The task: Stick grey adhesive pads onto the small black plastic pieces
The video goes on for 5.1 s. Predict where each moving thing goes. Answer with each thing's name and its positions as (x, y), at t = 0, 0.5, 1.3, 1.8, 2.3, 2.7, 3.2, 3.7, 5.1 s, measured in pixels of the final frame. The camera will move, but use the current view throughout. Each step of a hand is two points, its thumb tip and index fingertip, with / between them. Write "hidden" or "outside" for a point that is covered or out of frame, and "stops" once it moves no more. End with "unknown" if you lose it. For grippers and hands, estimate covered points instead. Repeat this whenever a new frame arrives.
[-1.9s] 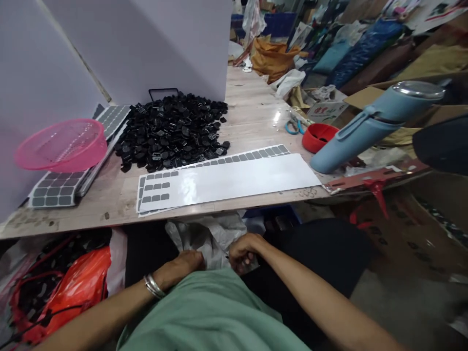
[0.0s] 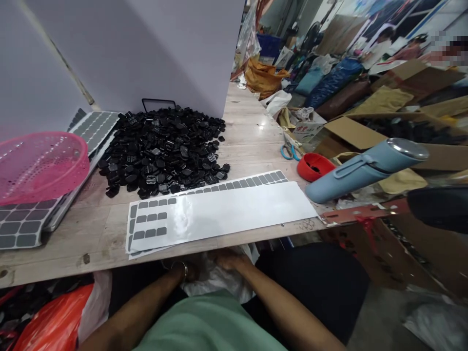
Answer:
white plastic sack: hidden (203, 275) (169, 275) stops
small metal blade tool: hidden hidden (212, 214) (180, 202) (183, 199) (181, 197) (198, 216) (190, 234) (200, 230)
grey adhesive pad: (172, 201) (172, 201) (172, 201) (172, 201) (174, 199) (176, 198) (189, 216) (181, 236) (190, 229)
small black plastic piece: hidden hidden hidden hidden hidden hidden hidden (168, 209) (191, 230)

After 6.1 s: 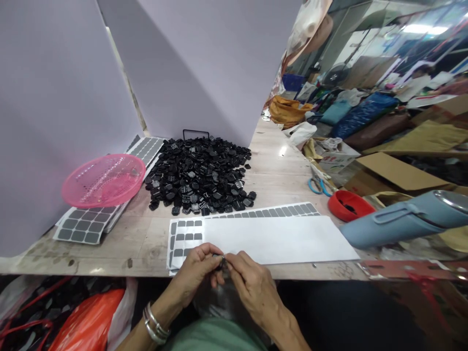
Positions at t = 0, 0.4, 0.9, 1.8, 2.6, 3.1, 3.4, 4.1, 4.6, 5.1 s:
small metal blade tool: (225, 260) (217, 252) (204, 251) (238, 280) (237, 270) (237, 259) (233, 261) (231, 263) (228, 265) (228, 251)
grey adhesive pad: (188, 252) (188, 252) (193, 252) (229, 292) (226, 275) (233, 260) (230, 263) (227, 264) (229, 264) hidden
small black plastic piece: hidden hidden hidden hidden (179, 216) (219, 258) (222, 261) (223, 262) (224, 266) hidden
left hand: (224, 255)/(223, 256) (198, 232)/(196, 233) (199, 233)/(199, 235) (222, 324)/(226, 309) (187, 218)/(180, 213) (229, 269)/(224, 250) (231, 272)/(225, 255) (231, 270)/(227, 256) (229, 262)/(226, 260) (232, 324)/(237, 313)
right hand: (233, 264)/(222, 261) (225, 252)/(221, 253) (209, 255)/(206, 256) (241, 280)/(243, 290) (240, 269)/(234, 265) (244, 263)/(236, 258) (242, 264)/(232, 258) (239, 267)/(227, 261) (236, 270)/(224, 265) (237, 253)/(230, 251)

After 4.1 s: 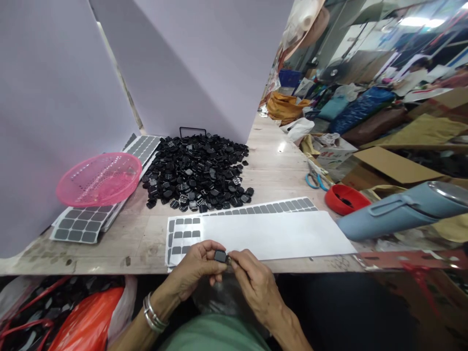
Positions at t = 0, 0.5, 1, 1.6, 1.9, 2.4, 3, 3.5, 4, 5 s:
small metal blade tool: (228, 258) (226, 260) (226, 247) (202, 233) (201, 231) (218, 252) (224, 260) hidden hidden (229, 260)
grey adhesive pad: (196, 234) (196, 234) (196, 234) (196, 234) (196, 233) (211, 254) (218, 260) (225, 267) (223, 277) (221, 259)
small black plastic piece: hidden hidden hidden hidden hidden (150, 203) (169, 221) (218, 261) stops
left hand: (229, 265)/(225, 251) (227, 257)/(223, 256) (229, 317)/(235, 306) (203, 291)/(204, 241) (203, 290)/(204, 240) (157, 211)/(153, 200) (176, 224)/(172, 223) (219, 251)/(219, 249) (227, 269)/(223, 251) (231, 272)/(226, 253)
right hand: (236, 261)/(225, 257) (233, 265)/(221, 260) (235, 249)/(228, 247) (206, 234)/(205, 236) (203, 232)/(203, 234) (219, 249)/(227, 259) (227, 257)/(221, 248) (230, 274)/(219, 256) (231, 274)/(222, 262) (236, 263)/(227, 259)

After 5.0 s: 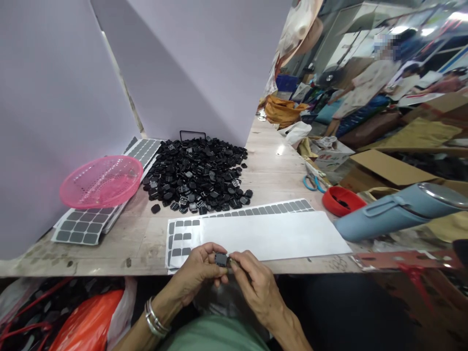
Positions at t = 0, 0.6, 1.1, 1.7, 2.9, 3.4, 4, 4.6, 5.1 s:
small metal blade tool: (229, 260) (249, 284) (219, 239) hidden (226, 263) hidden hidden (230, 265) (228, 267)
grey adhesive pad: (196, 222) (196, 222) (196, 222) (196, 221) (220, 264) (229, 274) (224, 278) (222, 263) (220, 265)
small black plastic piece: (156, 209) (156, 209) (156, 209) (156, 209) (161, 214) (219, 268) (216, 260) (220, 265) (219, 266)
left hand: (231, 272)/(226, 254) (223, 302)/(228, 303) (204, 261)/(209, 260) (206, 258)/(204, 231) (169, 217)/(171, 219) (217, 264)/(217, 257) (225, 272)/(222, 253) (230, 277)/(226, 257) (229, 278)/(225, 259)
right hand: (236, 263)/(226, 260) (258, 283)/(248, 288) (226, 239)/(223, 241) (204, 220)/(204, 221) (228, 261)/(224, 257) (233, 278)/(225, 259) (232, 273)/(226, 260) (238, 268)/(229, 263) (236, 270)/(226, 262)

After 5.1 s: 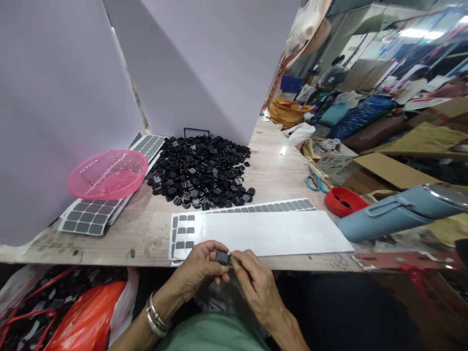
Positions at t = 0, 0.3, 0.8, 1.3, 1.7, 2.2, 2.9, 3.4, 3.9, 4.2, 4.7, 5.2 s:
small metal blade tool: (230, 259) (230, 259) (228, 259) (227, 257) (223, 236) (196, 228) (232, 247) (237, 252) (233, 254) (224, 266) (236, 253) (229, 249)
grey adhesive pad: (190, 230) (190, 230) (190, 230) (190, 230) (190, 230) (192, 230) (227, 248) (231, 254) (227, 254) (217, 268) (229, 255) (222, 248)
small black plastic piece: hidden hidden hidden hidden hidden hidden hidden hidden (182, 202) (217, 238) (220, 247) (221, 249)
left hand: (232, 270)/(228, 252) (231, 268)/(228, 252) (228, 256)/(226, 253) (221, 255)/(221, 253) (190, 219)/(189, 218) (192, 219)/(192, 218) (208, 262)/(210, 269) (191, 213)/(193, 215) (187, 206)/(184, 203) (221, 245)/(221, 234) (229, 257)/(225, 242) (229, 259)/(224, 243)
right hand: (238, 263)/(228, 255) (238, 263)/(227, 257) (236, 263)/(226, 259) (237, 260)/(227, 260) (231, 239)/(226, 240) (200, 229)/(199, 230) (233, 244)/(237, 253) (241, 251)/(239, 258) (237, 251)/(232, 246) (229, 261)/(220, 242) (239, 254)/(230, 244) (235, 251)/(226, 244)

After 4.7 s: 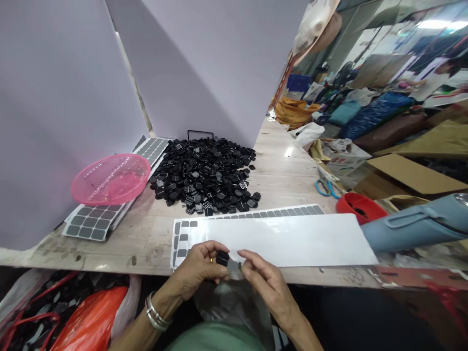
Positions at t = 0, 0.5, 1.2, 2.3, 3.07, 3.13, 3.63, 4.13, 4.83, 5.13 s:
long white pad backing sheet: (272, 242) (272, 242) (272, 242) (275, 261) (272, 257) (272, 257) (271, 265) (273, 253) stops
small metal blade tool: (240, 265) (232, 261) (232, 263) (220, 255) (195, 249) (194, 249) (222, 280) (248, 270) (233, 240) (227, 253)
grey adhesive pad: (233, 266) (224, 260) (223, 264) hidden hidden hidden hidden hidden hidden hidden
grey adhesive pad: (191, 253) (191, 253) (191, 253) (191, 253) (191, 253) (191, 253) (214, 282) (241, 269) (227, 237) (221, 253)
left hand: (231, 271)/(228, 252) (232, 273)/(227, 253) (235, 275)/(228, 256) (198, 230)/(195, 227) (201, 232)/(200, 230) (201, 233)/(200, 230) (201, 250)/(202, 248) (227, 328)/(229, 321) (190, 212)/(186, 211) (183, 212)/(183, 209)
right hand: (242, 267)/(233, 255) (239, 263)/(229, 256) (238, 267)/(228, 260) (228, 257)/(223, 257) (201, 259)/(196, 254) (200, 258)/(196, 253) (222, 277)/(225, 284) (251, 271)/(249, 275) (235, 240)/(233, 243) (230, 253)/(226, 245)

